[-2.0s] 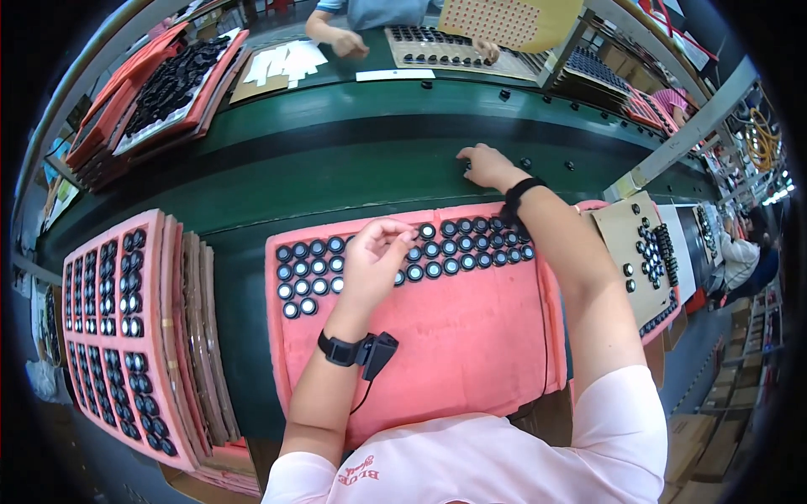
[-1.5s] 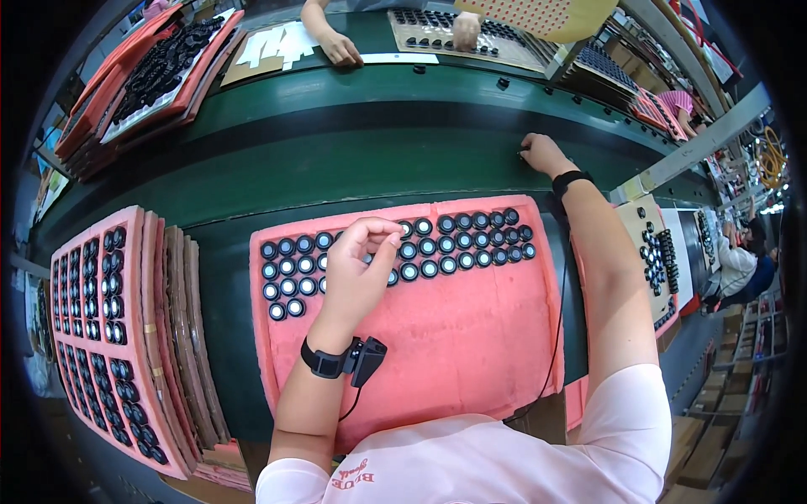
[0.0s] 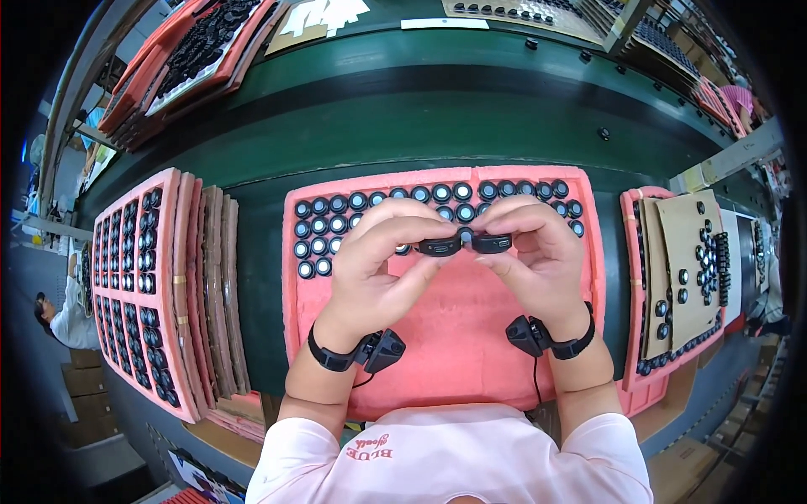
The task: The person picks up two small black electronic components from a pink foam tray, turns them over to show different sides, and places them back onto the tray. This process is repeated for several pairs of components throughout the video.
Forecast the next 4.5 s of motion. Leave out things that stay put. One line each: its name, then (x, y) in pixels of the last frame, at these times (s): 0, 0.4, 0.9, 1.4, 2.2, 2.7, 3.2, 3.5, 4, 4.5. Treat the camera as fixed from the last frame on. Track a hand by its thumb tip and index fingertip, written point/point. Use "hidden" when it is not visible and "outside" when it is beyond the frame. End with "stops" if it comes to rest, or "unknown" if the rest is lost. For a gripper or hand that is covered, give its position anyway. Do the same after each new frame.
round black electronic component: (440, 246) (439, 247) (443, 237) (443, 235) (441, 242) (421, 249) (425, 247) (424, 246) (377, 276) (282, 451)
round black electronic component: (492, 242) (485, 242) (483, 236) (481, 233) (487, 239) (486, 249) (493, 249) (488, 248) (480, 269) (463, 276)
left hand: (438, 256)/(447, 227) (442, 263)/(448, 232) (436, 261)/(434, 202) (449, 261)/(444, 226) (438, 256)/(444, 227) (436, 256)/(422, 231) (427, 256)/(412, 234) (423, 253)/(411, 231) (376, 284)/(359, 250) (278, 444)/(271, 423)
right hand: (475, 264)/(489, 232) (475, 263)/(482, 232) (477, 263)/(493, 224) (480, 253)/(494, 223) (475, 253)/(475, 222) (459, 263)/(460, 236) (456, 256)/(461, 234) (454, 254)/(462, 236) (448, 277)/(452, 257) (462, 271)/(452, 250)

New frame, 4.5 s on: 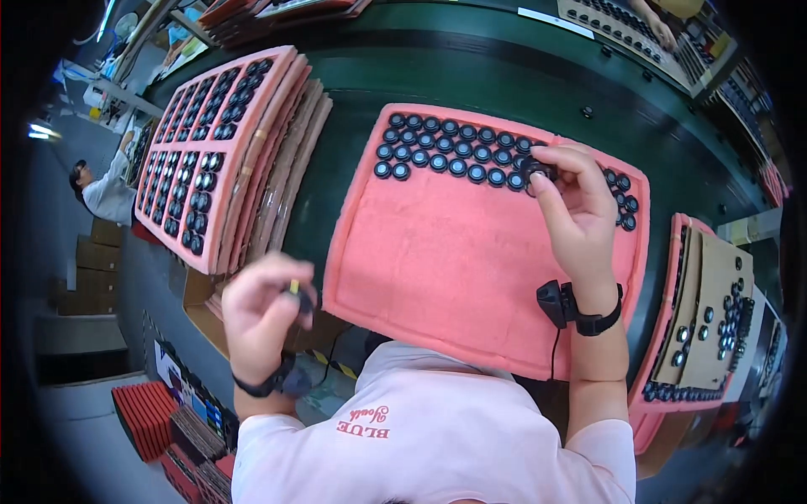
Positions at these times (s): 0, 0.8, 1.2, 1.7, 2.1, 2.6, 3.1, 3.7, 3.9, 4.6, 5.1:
round black electronic component: (299, 297) (420, 178) (423, 180) (434, 175) stops
round black electronic component: (540, 174) (442, 180) (439, 183) (453, 181) stops
round black electronic component: (586, 112) (586, 112) (586, 112) (586, 112) (586, 112) (586, 112) (586, 112) (482, 76) (488, 79) (513, 88) (489, 229)
round black electronic component: (682, 334) (682, 334) (682, 334) (682, 334) (682, 334) (682, 334) (674, 326) (660, 336) (639, 351) (584, 289) (542, 235)
pink foam tray: (485, 237) (485, 237) (485, 237) (485, 237) (496, 236) (515, 245) stops
left hand: (298, 290)/(304, 263) (411, 177)/(416, 172) (414, 187)/(418, 178) (361, 215)/(363, 183) (337, 254)/(347, 224) (351, 241)/(369, 215) (350, 213)/(359, 187) (482, 82)/(482, 74) (486, 80)/(483, 70) (531, 99)/(532, 86) (507, 232)/(516, 212)
right hand: (535, 181)/(535, 153) (450, 187)/(447, 178) (449, 191)/(446, 183) (537, 254)/(537, 231) (614, 345)/(627, 310) (618, 357)/(631, 327) (670, 333)/(678, 318) (658, 339)/(660, 325) (640, 351)/(643, 343) (567, 299)/(582, 279) (534, 246)/(541, 226)

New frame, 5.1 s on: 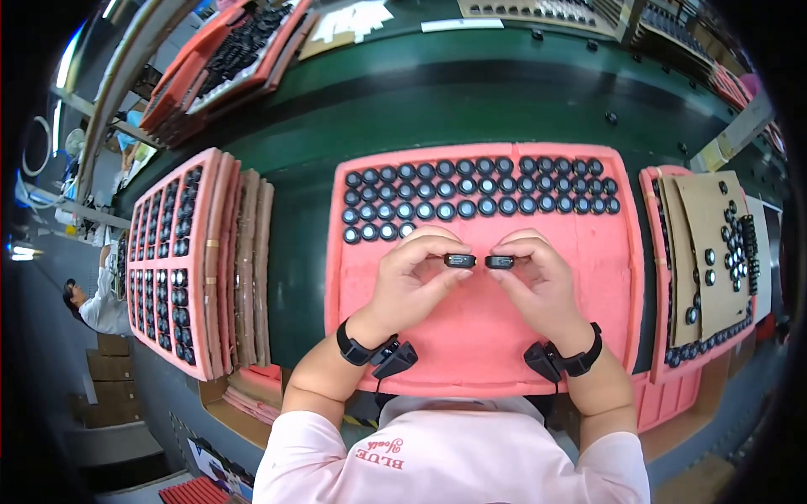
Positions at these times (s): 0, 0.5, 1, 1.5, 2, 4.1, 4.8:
round black electronic component: (460, 261) (463, 261) (465, 265) (466, 265) (466, 265) (425, 232) (431, 236)
round black electronic component: (499, 262) (498, 264) (497, 269) (497, 266) (496, 266) (493, 268) (468, 258)
left hand: (463, 271)/(465, 249) (463, 282)/(468, 251) (462, 289)/(458, 240) (462, 286)/(460, 248) (472, 285)/(471, 260) (434, 243)/(427, 224) (429, 243)/(435, 224)
right hand: (497, 273)/(496, 253) (493, 285)/(500, 253) (492, 289)/(502, 255) (491, 284)/(504, 250) (496, 280)/(503, 257) (490, 275)/(490, 257) (477, 269)/(472, 253)

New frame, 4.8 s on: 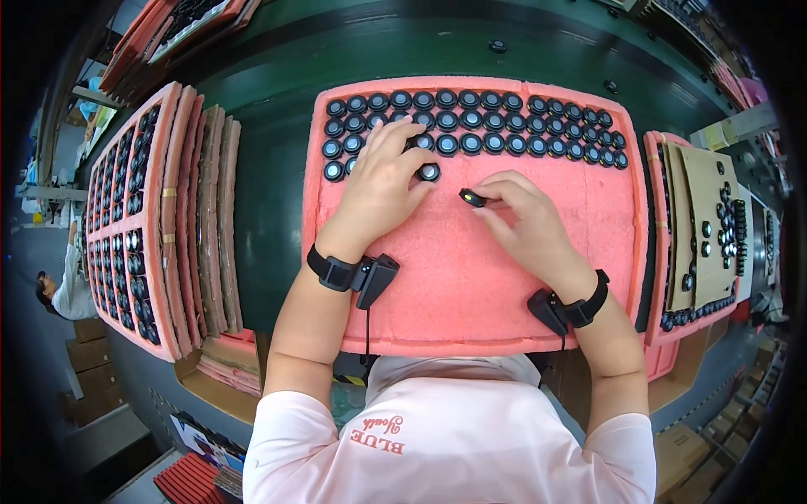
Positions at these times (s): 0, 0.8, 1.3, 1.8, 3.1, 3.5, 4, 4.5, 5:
round black electronic component: (473, 198) (449, 166) stops
round black electronic component: (497, 45) (497, 45) (442, 39) (368, 96) (434, 141) (462, 165) (491, 191) stops
round black electronic component: (610, 86) (610, 86) (610, 86) (610, 86) (515, 179) (521, 186) (528, 194) (521, 200) (516, 197)
left hand: (424, 180)/(433, 158) (425, 174)/(433, 155) (421, 160)/(421, 145) (404, 135)/(391, 121) (446, 158)/(443, 137) (487, 206)/(492, 178) (474, 223)/(481, 192) (478, 236)/(475, 181) (477, 229)/(479, 201)
right hand: (482, 210)/(478, 192) (462, 167)/(462, 151) (457, 51)/(450, 39) (390, 103)/(407, 95) (509, 191)/(509, 164) (519, 215)/(524, 185) (513, 228)/(517, 194) (507, 238)/(526, 192) (511, 232)/(523, 200)

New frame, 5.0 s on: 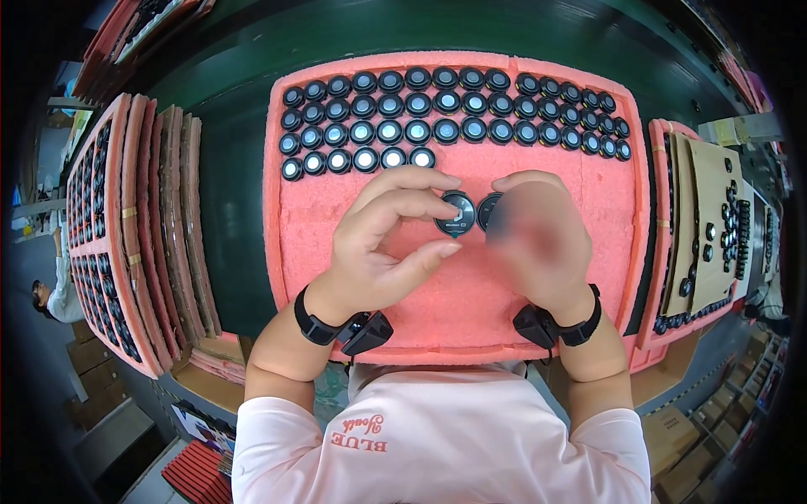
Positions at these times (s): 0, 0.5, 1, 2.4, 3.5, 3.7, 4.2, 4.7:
round black electronic component: (455, 214) (453, 217) (450, 216) (439, 205) (448, 162) stops
round black electronic component: (492, 213) (495, 218) (496, 220) (491, 224) (482, 173) (476, 158) stops
left hand: (448, 240)/(448, 211) (436, 229)/(455, 195) (449, 231)/(456, 201) (446, 212)/(443, 192) (433, 177)/(441, 154) (431, 175)/(437, 150) (434, 181)/(441, 158) (450, 214)/(461, 204)
right hand: (488, 242)/(504, 208) (491, 234)/(497, 201) (487, 233)/(485, 200) (486, 228)/(488, 206) (493, 194)/(495, 182) (491, 192)/(491, 178) (494, 189)/(492, 178) (620, 80)/(622, 81)

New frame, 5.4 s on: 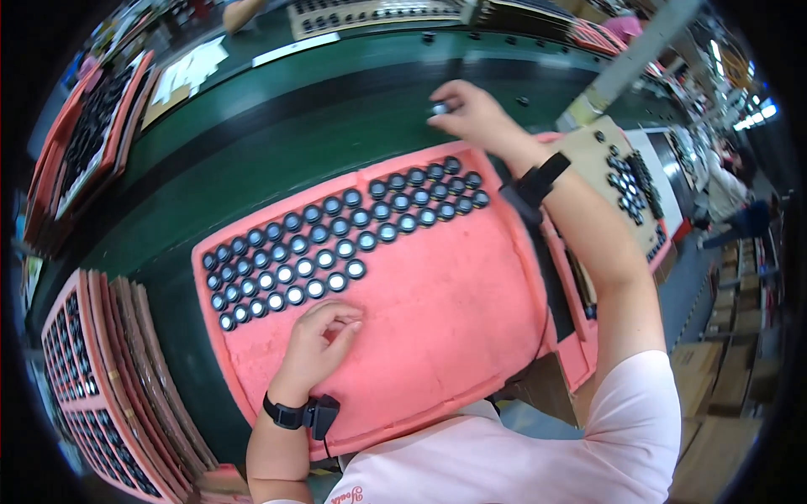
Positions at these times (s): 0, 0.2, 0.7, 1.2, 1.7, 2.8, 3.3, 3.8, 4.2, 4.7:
round black electronic component: (440, 110) (419, 252) (319, 291) (350, 246) (359, 258) (271, 298) (271, 295) (280, 307) (287, 296) (348, 292)
left hand: (357, 326)/(359, 314) (353, 323)/(355, 313) (269, 313)/(269, 303) (254, 260)/(261, 248) (275, 277)/(276, 264) (346, 303)/(334, 249) (340, 293)/(328, 248) (346, 281)/(334, 242) (351, 266)/(341, 235) (359, 266)/(359, 256)
right hand: (436, 122)/(438, 102) (382, 247)/(366, 217) (296, 299)/(283, 272) (325, 262)/(320, 232) (341, 283)/(336, 254) (364, 271)/(352, 238) (354, 281)/(343, 250) (348, 285)/(334, 264) (363, 264)/(353, 242) (403, 265)/(395, 254)

